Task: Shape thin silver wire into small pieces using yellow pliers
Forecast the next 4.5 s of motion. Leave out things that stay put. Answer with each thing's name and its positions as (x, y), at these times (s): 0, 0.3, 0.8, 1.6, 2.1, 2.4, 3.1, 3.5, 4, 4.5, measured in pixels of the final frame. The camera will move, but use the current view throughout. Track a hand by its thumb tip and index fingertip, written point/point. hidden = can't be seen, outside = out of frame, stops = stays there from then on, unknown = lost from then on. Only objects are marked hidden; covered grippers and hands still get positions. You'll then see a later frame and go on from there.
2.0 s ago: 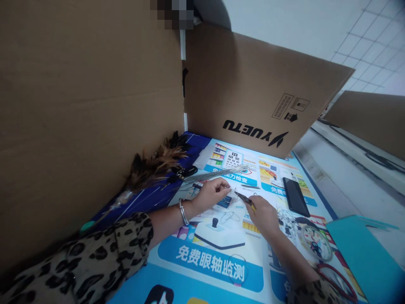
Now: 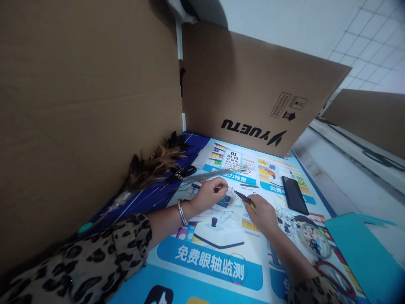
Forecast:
small thin silver wire piece: (230, 191) (231, 192) (231, 192) (231, 193) (231, 193) (231, 193) (232, 194) (233, 197) stops
left hand: (225, 189)/(227, 189) (227, 189)/(229, 190) (226, 190)/(229, 189) (228, 190)/(229, 190) (228, 190)/(229, 191) (228, 190)/(230, 191) (229, 192)/(229, 193) (231, 194)/(232, 195) (230, 198)/(233, 197) (230, 199)/(229, 196)

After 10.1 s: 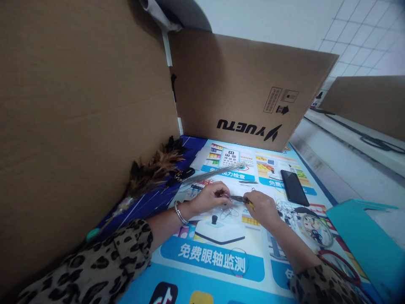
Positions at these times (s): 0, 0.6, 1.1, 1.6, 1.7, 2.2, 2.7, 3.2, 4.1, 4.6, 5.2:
small thin silver wire piece: (230, 198) (228, 196) (227, 196) (226, 195) (226, 195) (228, 193) (227, 193) (227, 193) (224, 189) stops
left hand: (230, 201)/(228, 197) (229, 199)/(228, 196) (228, 199)/(228, 195) (228, 197)/(228, 194) (227, 198)/(228, 193) (228, 197)/(229, 191) (227, 195)/(227, 191) (225, 193)/(226, 191) (225, 191)/(225, 189) (223, 188)/(223, 186) (224, 188)/(224, 185)

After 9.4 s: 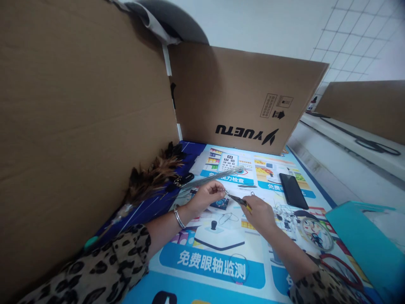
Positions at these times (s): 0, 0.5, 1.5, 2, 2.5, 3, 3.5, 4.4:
small thin silver wire piece: (226, 194) (226, 194) (232, 207) (232, 206) stops
left hand: (225, 194)/(224, 192) (226, 195)/(225, 192) (228, 211)/(232, 195) (227, 208)/(229, 204) (225, 201)/(226, 202) stops
right hand: (244, 205)/(243, 201) (243, 204)/(243, 201) (254, 201)/(256, 197) (255, 201)/(253, 196) (255, 202)/(253, 196) stops

